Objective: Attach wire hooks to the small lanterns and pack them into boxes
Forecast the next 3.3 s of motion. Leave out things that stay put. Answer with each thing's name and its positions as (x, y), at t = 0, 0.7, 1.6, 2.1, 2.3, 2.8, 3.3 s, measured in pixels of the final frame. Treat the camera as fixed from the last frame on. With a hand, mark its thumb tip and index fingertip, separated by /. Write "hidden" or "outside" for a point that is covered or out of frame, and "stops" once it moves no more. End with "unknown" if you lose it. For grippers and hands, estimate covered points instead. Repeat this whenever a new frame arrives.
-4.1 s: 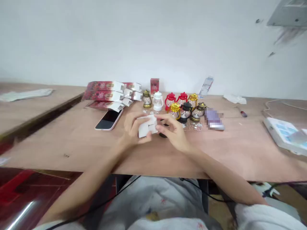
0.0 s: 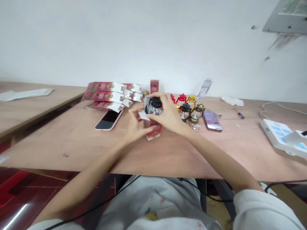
red printed gift box: (153, 128) (154, 127) (155, 126) (153, 125) (154, 122) (168, 79) (162, 88)
small black lantern: (155, 109) (152, 117) hidden hidden hidden hidden hidden
left hand: (157, 127)/(142, 113) (157, 127)/(150, 106) (156, 126)/(156, 112) (156, 124)/(147, 112) (158, 131)/(152, 112) (156, 132)/(158, 128) (156, 134)/(159, 130)
right hand: (148, 115)/(151, 96) (149, 114)/(153, 119) (155, 119)/(148, 112) (153, 121)/(146, 116) (157, 123)/(149, 112) (169, 82)/(170, 70) (162, 90)/(162, 82)

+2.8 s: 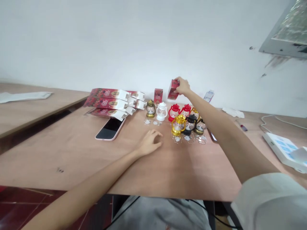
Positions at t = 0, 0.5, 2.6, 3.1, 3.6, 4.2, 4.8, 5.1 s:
red printed gift box: (174, 89) (166, 98) (171, 97) stops
small shiny gold lantern: (178, 126) (178, 126) (178, 126) (178, 126) (178, 126) (178, 125) (163, 125) (166, 130)
right hand: (174, 92)/(175, 81) (166, 100)/(166, 92) unknown

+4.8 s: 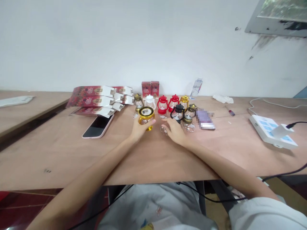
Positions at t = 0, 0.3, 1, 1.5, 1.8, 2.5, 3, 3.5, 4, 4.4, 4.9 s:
small shiny gold lantern: (146, 118) (151, 123) (155, 127) (156, 129) (155, 128) (154, 123) (153, 125) (179, 119) (163, 121) (148, 116) (150, 119)
left hand: (157, 121)/(152, 116) (159, 128)/(154, 119) (159, 131)/(159, 124) (161, 132)/(161, 125) (160, 131)/(160, 124) (154, 127)/(155, 118) (160, 131)/(164, 131) (159, 133)/(166, 133) (162, 132)/(172, 131) (148, 121)/(147, 112) (151, 124)/(149, 114)
right hand: (161, 127)/(160, 123) (163, 130)/(162, 130) (165, 123)/(165, 126) (161, 127)/(161, 128) (161, 127)/(161, 128) (164, 122)/(162, 122) (159, 130)/(154, 127) (173, 114)/(165, 120) unknown

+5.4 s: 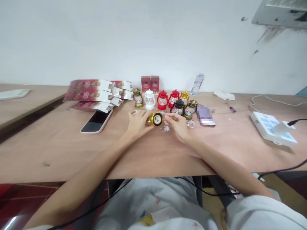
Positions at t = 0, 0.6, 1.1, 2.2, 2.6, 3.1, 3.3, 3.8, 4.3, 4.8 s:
right hand: (164, 116)/(165, 115) (162, 119)/(161, 118) (162, 121)/(160, 123) (163, 122)/(160, 122) (170, 117)/(167, 113) (166, 131)/(159, 128) (166, 130)/(162, 132) (165, 125)/(162, 126) (165, 118)/(166, 120) (164, 120)/(162, 122)

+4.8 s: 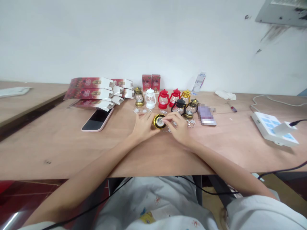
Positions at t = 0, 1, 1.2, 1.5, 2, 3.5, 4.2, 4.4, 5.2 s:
small shiny gold lantern: (157, 121) (154, 118) (155, 118) (157, 120) (159, 122) (152, 115) (159, 120) (158, 120) (154, 113)
small white battery cover: (170, 131) (170, 131) (170, 131) (170, 131) (170, 131) (169, 129) (162, 120) (162, 120) (157, 113)
left hand: (159, 127)/(158, 118) (156, 124)/(154, 114) (157, 125)/(155, 114) (158, 126)/(156, 117) (161, 128)/(159, 119) (154, 121)/(151, 109) (162, 126)/(159, 114) (162, 127)/(159, 115) (156, 119)/(154, 105)
right hand: (165, 119)/(162, 121) (170, 124)/(169, 126) (169, 123)/(168, 124) (169, 115)/(166, 117) (166, 120)/(162, 121) (167, 128)/(166, 130) (165, 126)/(159, 126) (165, 126)/(158, 127) (165, 117)/(165, 113)

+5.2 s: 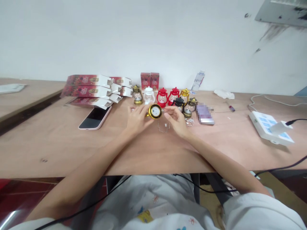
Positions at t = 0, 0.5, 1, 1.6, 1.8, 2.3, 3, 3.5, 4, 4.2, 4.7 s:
small shiny gold lantern: (153, 112) (148, 109) (150, 112) (155, 117) (157, 119) (157, 119) (158, 119) (158, 119) (158, 120) (158, 119) (155, 116)
small white battery cover: (156, 111) (149, 108) (151, 111) (158, 117) (160, 120) (160, 120) (160, 121) (160, 121) (161, 122) (160, 121) (158, 116)
left hand: (154, 117)/(153, 104) (146, 115)/(146, 107) (145, 119)/(149, 111) (150, 121)/(157, 113) (152, 122)/(160, 115) (152, 121)/(160, 116) (152, 122)/(160, 116) (152, 122)/(161, 116) (152, 122)/(161, 119) (150, 122)/(161, 117) (152, 118)/(155, 108)
right hand: (164, 115)/(164, 112) (165, 126)/(165, 124) (165, 126)/(167, 126) (163, 119)/(165, 122) (163, 120)/(164, 123) (163, 121)/(163, 123) (162, 121)/(163, 123) (163, 121)/(163, 123) (163, 120)/(164, 123) (163, 121)/(163, 123) (163, 119)/(167, 118)

